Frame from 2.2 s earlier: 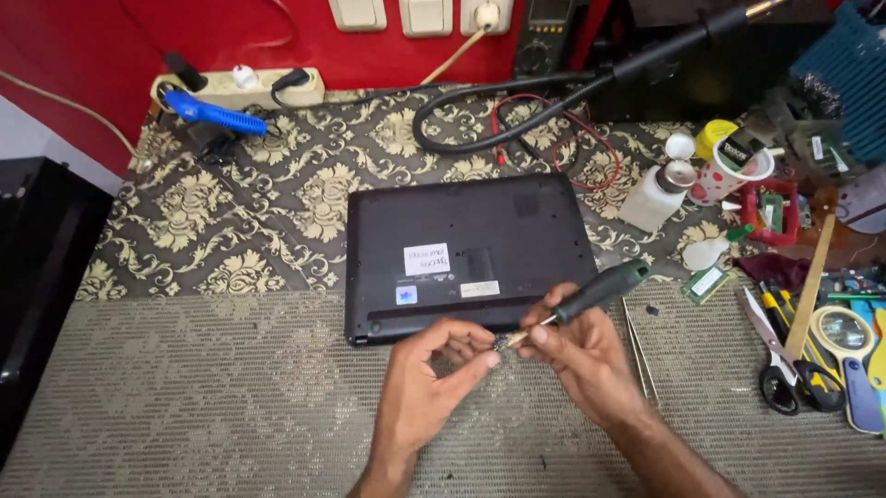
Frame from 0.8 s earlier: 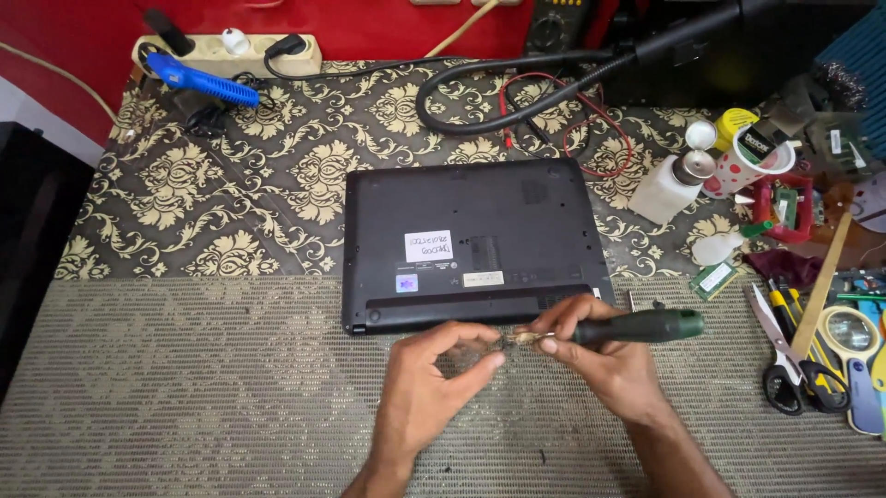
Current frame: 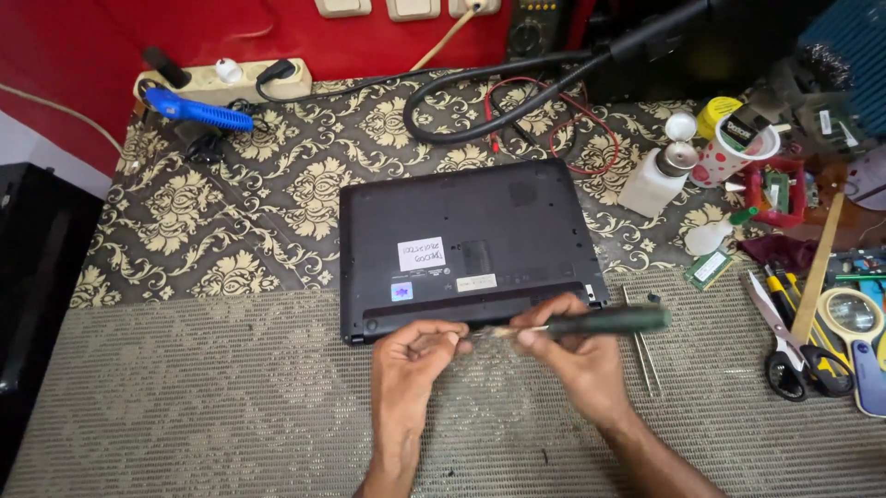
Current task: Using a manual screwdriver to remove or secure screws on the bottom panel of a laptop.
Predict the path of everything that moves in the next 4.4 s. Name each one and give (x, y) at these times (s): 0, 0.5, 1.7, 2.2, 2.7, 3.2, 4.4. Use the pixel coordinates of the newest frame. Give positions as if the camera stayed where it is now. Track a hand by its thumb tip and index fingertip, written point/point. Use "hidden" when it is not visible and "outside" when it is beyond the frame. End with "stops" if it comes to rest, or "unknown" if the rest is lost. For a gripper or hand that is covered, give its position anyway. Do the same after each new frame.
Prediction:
green-handled screwdriver: (579, 324) (565, 319) (598, 268) (543, 115) (500, 114) (488, 113) (486, 117)
left hand: (458, 340)/(461, 327) (464, 337)/(467, 325) (400, 311)/(394, 287) (343, 242)/(335, 228) stops
right hand: (525, 340)/(534, 328) (520, 335)/(525, 320) (559, 284)/(560, 261) (507, 148)/(515, 123) (476, 150)/(478, 129) (461, 155)/(464, 134) (462, 156)/(471, 149)

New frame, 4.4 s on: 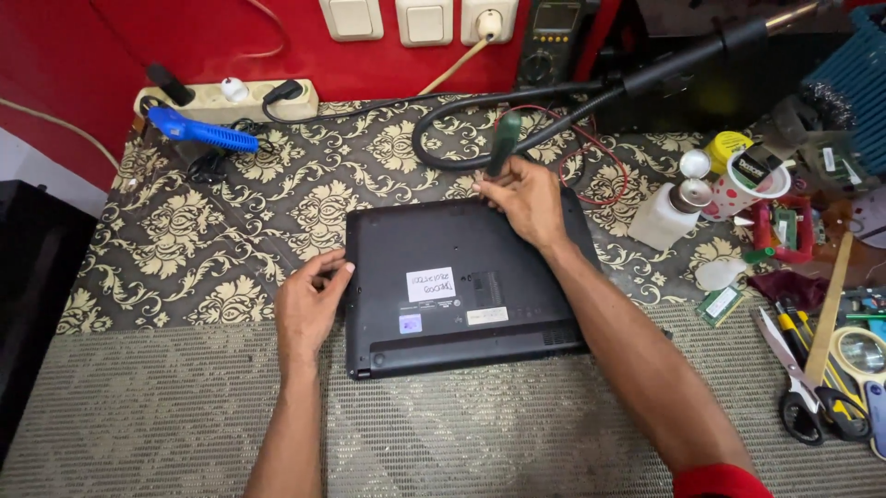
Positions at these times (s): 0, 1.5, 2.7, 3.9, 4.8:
green-handled screwdriver: (501, 149) (497, 141) (487, 137) (497, 143) (558, 252)
left hand: (348, 272)/(341, 258) (349, 273)/(341, 260) (350, 273)/(343, 259) (344, 269)/(337, 255) (472, 332)/(472, 314)
right hand: (476, 187)/(485, 180) (477, 185)/(481, 173) (476, 186)/(475, 170) (478, 186)/(491, 178) (517, 287)/(520, 249)

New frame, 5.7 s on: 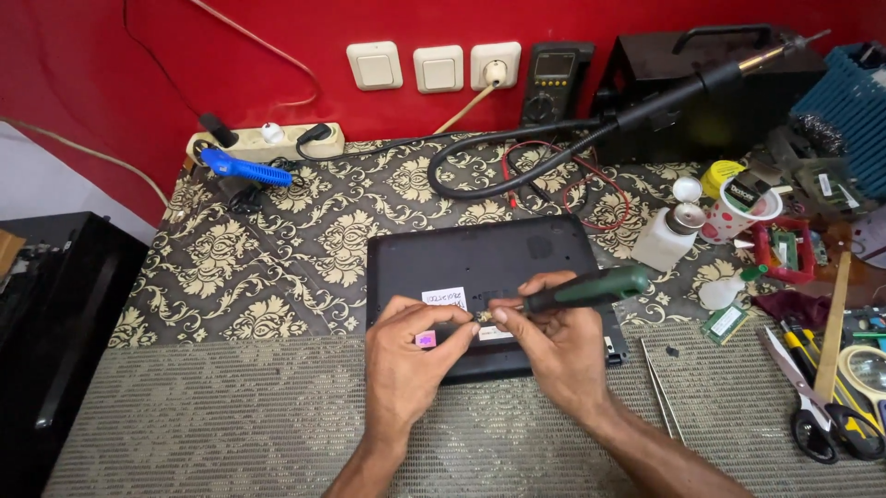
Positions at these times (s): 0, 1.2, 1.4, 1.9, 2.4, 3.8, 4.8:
green-handled screwdriver: (568, 295) (573, 286) (570, 283) (560, 282) (545, 269) (472, 230) (474, 232)
left hand: (474, 332)/(466, 319) (465, 321)/(465, 301) (468, 323)/(468, 303) (470, 319)/(467, 298) (459, 310)/(457, 295) (376, 299)/(364, 284) (374, 299)/(363, 283)
right hand: (502, 316)/(522, 293) (525, 297)/(536, 282) (526, 297)/(537, 276) (512, 295)/(521, 277) (535, 276)/(579, 238) (455, 256)/(466, 221) (461, 263)/(464, 258)

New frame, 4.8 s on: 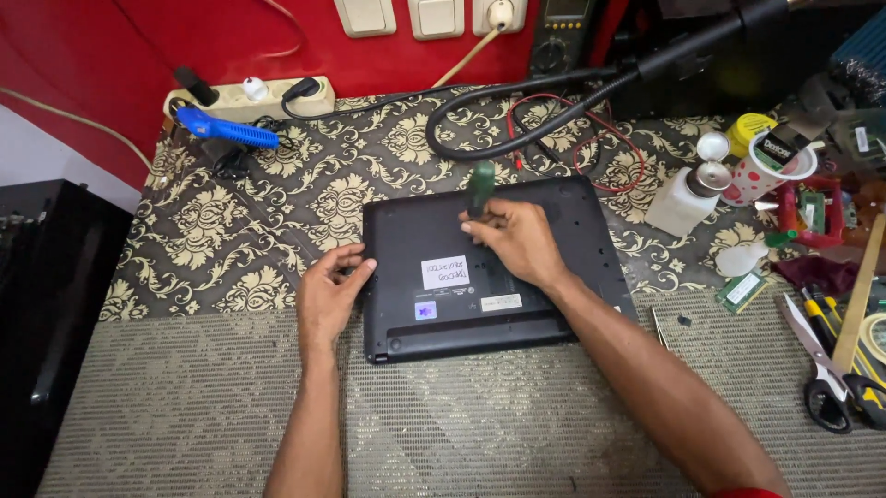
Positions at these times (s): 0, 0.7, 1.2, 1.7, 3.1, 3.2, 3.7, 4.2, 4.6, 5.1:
green-handled screwdriver: (478, 196) (475, 197) (475, 199) (470, 201) (572, 229) (570, 232) (551, 238) (590, 233) (568, 241) (563, 241)
left hand: (371, 269)/(359, 252) (372, 269)/(359, 252) (362, 267)/(358, 251) (361, 270)/(357, 252) (492, 307)/(486, 288) (488, 304)/(486, 290) (459, 295)/(463, 282) (450, 281)/(447, 265) (460, 284)/(460, 270) (468, 288)/(462, 274)
right hand: (463, 230)/(466, 225) (462, 228)/(475, 223) (462, 233)/(474, 225) (455, 234)/(462, 219) (521, 267)/(548, 221) (517, 271)/(545, 227) (506, 279)/(529, 232) (555, 242)/(574, 201) (536, 254)/(546, 229) (532, 255)/(541, 233)

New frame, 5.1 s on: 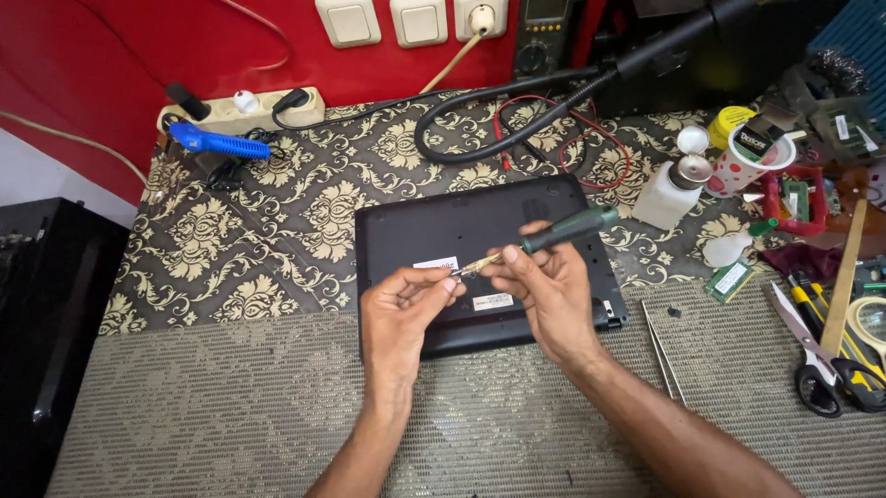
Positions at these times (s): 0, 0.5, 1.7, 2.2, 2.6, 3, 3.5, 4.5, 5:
green-handled screwdriver: (545, 238) (558, 214) (466, 223) (478, 235) (463, 211) (492, 204) (507, 198) (524, 237) (391, 219)
left hand: (453, 287)/(447, 273) (416, 264)/(404, 239) (361, 271)/(351, 254) (362, 271)/(349, 254) (350, 275)/(349, 257) stops
right hand: (515, 252)/(524, 231) (529, 227)/(543, 204) (458, 260)/(474, 257) (457, 261)/(470, 250) (460, 253)/(467, 237) (472, 240)/(488, 222) (477, 239)/(488, 212) (498, 276)/(508, 227) (379, 255)/(378, 213)

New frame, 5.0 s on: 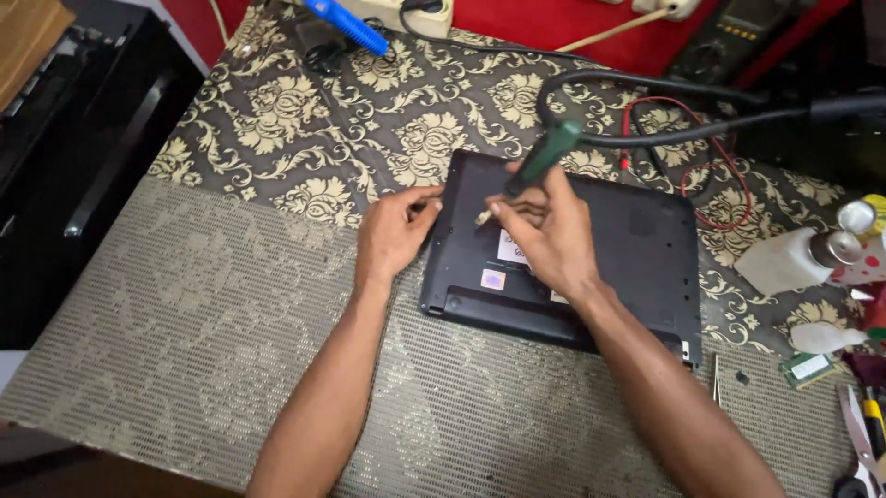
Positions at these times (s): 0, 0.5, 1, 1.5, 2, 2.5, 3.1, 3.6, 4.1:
green-handled screwdriver: (526, 174) (471, 182) (464, 202) (450, 204) (454, 198) (447, 204) (448, 211) (449, 205) (448, 199)
right hand: (496, 208)/(513, 162) (446, 217)/(454, 174) (436, 232)/(446, 224) (425, 238)/(432, 224) (432, 234)/(441, 223) (423, 237)/(440, 236) (422, 245)/(431, 226) (425, 239)/(429, 227) (423, 228)/(434, 228)

